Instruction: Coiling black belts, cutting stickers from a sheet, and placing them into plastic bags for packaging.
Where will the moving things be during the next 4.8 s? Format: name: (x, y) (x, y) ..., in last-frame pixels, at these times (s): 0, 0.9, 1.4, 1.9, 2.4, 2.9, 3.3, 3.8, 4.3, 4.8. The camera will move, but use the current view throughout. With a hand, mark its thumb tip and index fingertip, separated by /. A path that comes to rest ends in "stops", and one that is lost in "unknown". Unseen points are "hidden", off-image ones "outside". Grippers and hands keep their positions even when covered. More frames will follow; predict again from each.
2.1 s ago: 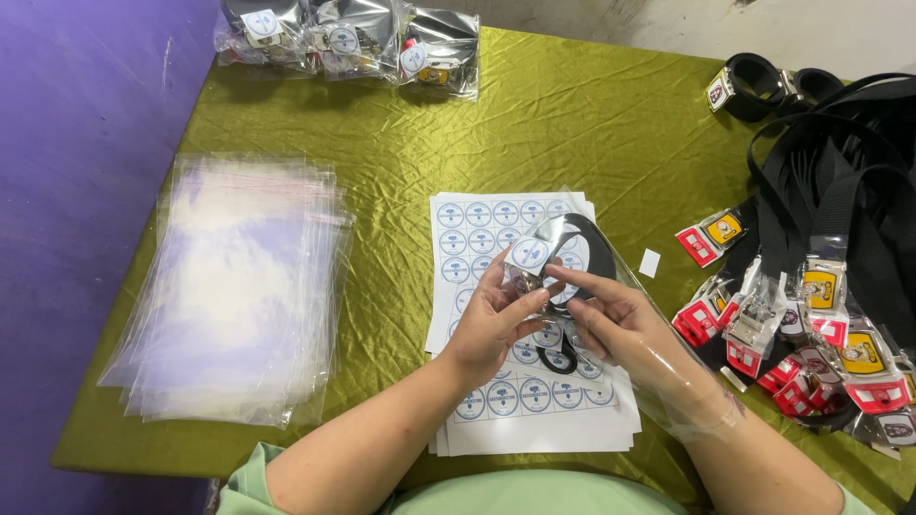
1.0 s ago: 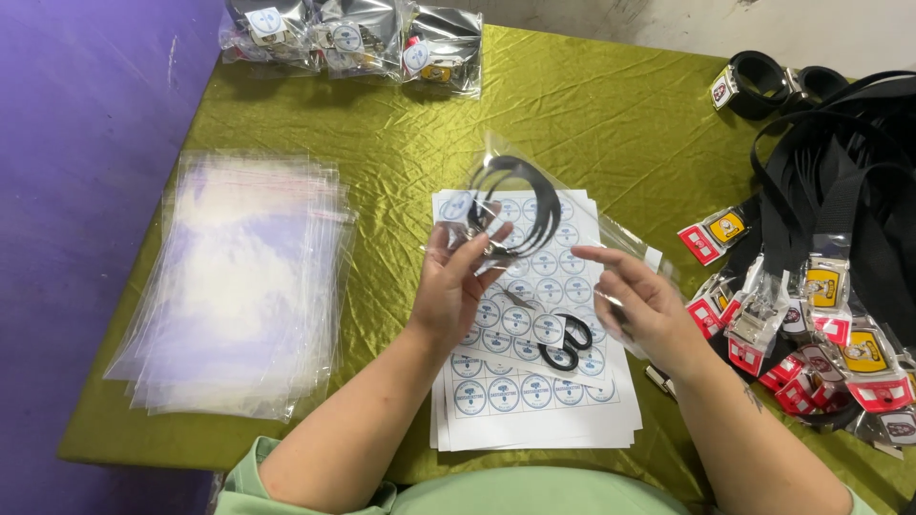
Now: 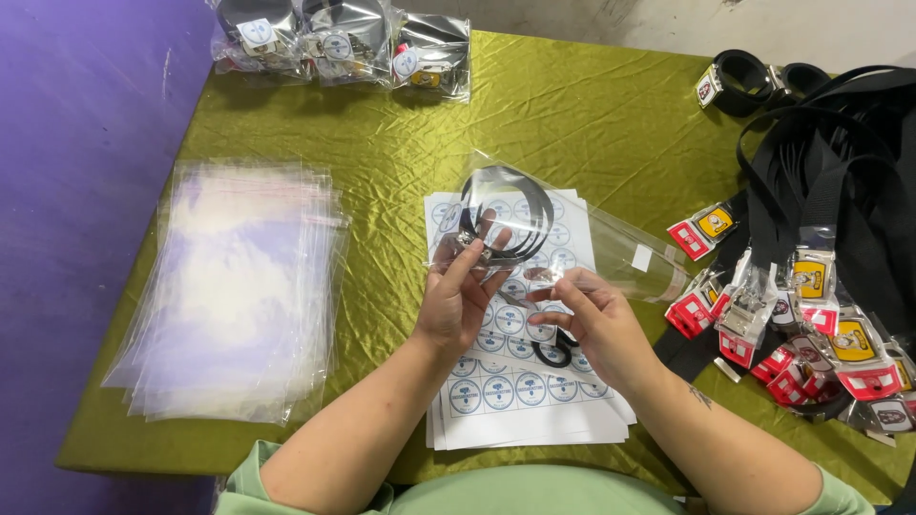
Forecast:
coiled black belt in clear plastic bag: (508, 216) (524, 220) (553, 253) (546, 275) (499, 233) (491, 228) (507, 236) (529, 255) (525, 260) (522, 263)
left hand: (480, 242)/(471, 231) (456, 236)/(481, 228) (505, 251)/(495, 221) (511, 259)/(517, 235) (435, 220)/(454, 208) (430, 216)/(446, 205) (457, 227)/(466, 209) (486, 239)/(485, 222) (486, 236)/(482, 228) (471, 229)/(470, 230)
right hand: (556, 279)/(554, 302) (631, 256)/(628, 276) (649, 235)/(648, 250) (651, 237)/(648, 250) (573, 271)/(561, 255) (571, 260)/(567, 262) (580, 251)/(576, 237) (595, 240)/(590, 236) (596, 242)/(598, 233) (608, 239)/(611, 231)

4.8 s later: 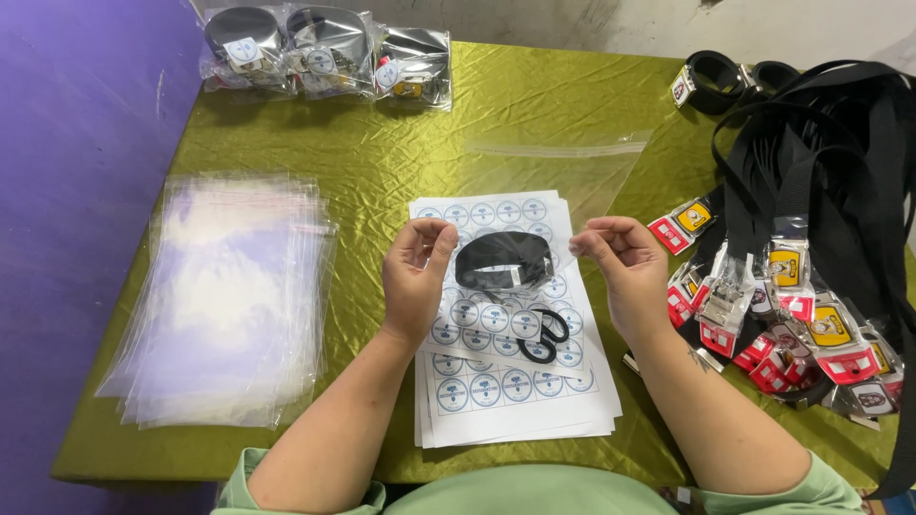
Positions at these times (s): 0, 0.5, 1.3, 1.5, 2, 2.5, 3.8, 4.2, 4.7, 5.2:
coiled black belt in clear plastic bag: (504, 260) (502, 260) (501, 262) (502, 262) (500, 267) (499, 268) (507, 235) (509, 239) (519, 231) (526, 218)
left hand: (452, 229)/(452, 230) (448, 226)/(448, 234) (444, 227)/(443, 236) (443, 226)/(443, 236) (446, 235)/(440, 250) (446, 234)/(443, 247) (490, 253)/(476, 217) (495, 253)/(486, 219) (508, 266)/(486, 222) (510, 270)/(487, 226)
right hand: (586, 235)/(589, 227) (593, 233)/(591, 230) (588, 238)/(608, 212) (589, 241)/(593, 214) (585, 250)/(564, 240) (535, 289)/(541, 243) (536, 277)/(542, 241) (517, 303)/(554, 218) (526, 295)/(572, 211) (567, 246)/(564, 222)

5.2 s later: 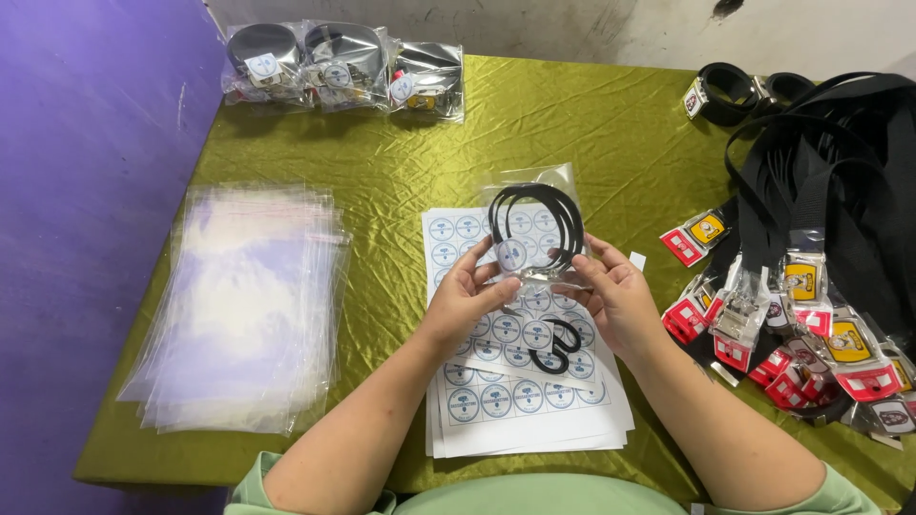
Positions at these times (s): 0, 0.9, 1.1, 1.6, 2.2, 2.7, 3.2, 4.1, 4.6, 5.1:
coiled black belt in clear plastic bag: (535, 230) (521, 241) (521, 240) (522, 241) (523, 234) (523, 230) (513, 232) (522, 226) (527, 230) (530, 233)
left hand: (519, 282)/(497, 237) (481, 247)/(480, 234) (487, 252)/(481, 237) (488, 253)/(484, 238) (505, 268)/(485, 231) (506, 269)/(482, 233) (489, 252)/(478, 236) (498, 261)/(478, 227) (516, 285)/(480, 227) (503, 270)/(480, 229)
right hand: (576, 258)/(573, 234) (558, 277)/(559, 240) (556, 278)/(558, 240) (541, 299)/(572, 228) (564, 269)/(566, 236) (580, 257)/(568, 237) (574, 261)/(557, 244) (559, 279)/(560, 246) (571, 262)/(570, 242) (565, 261)/(564, 243)

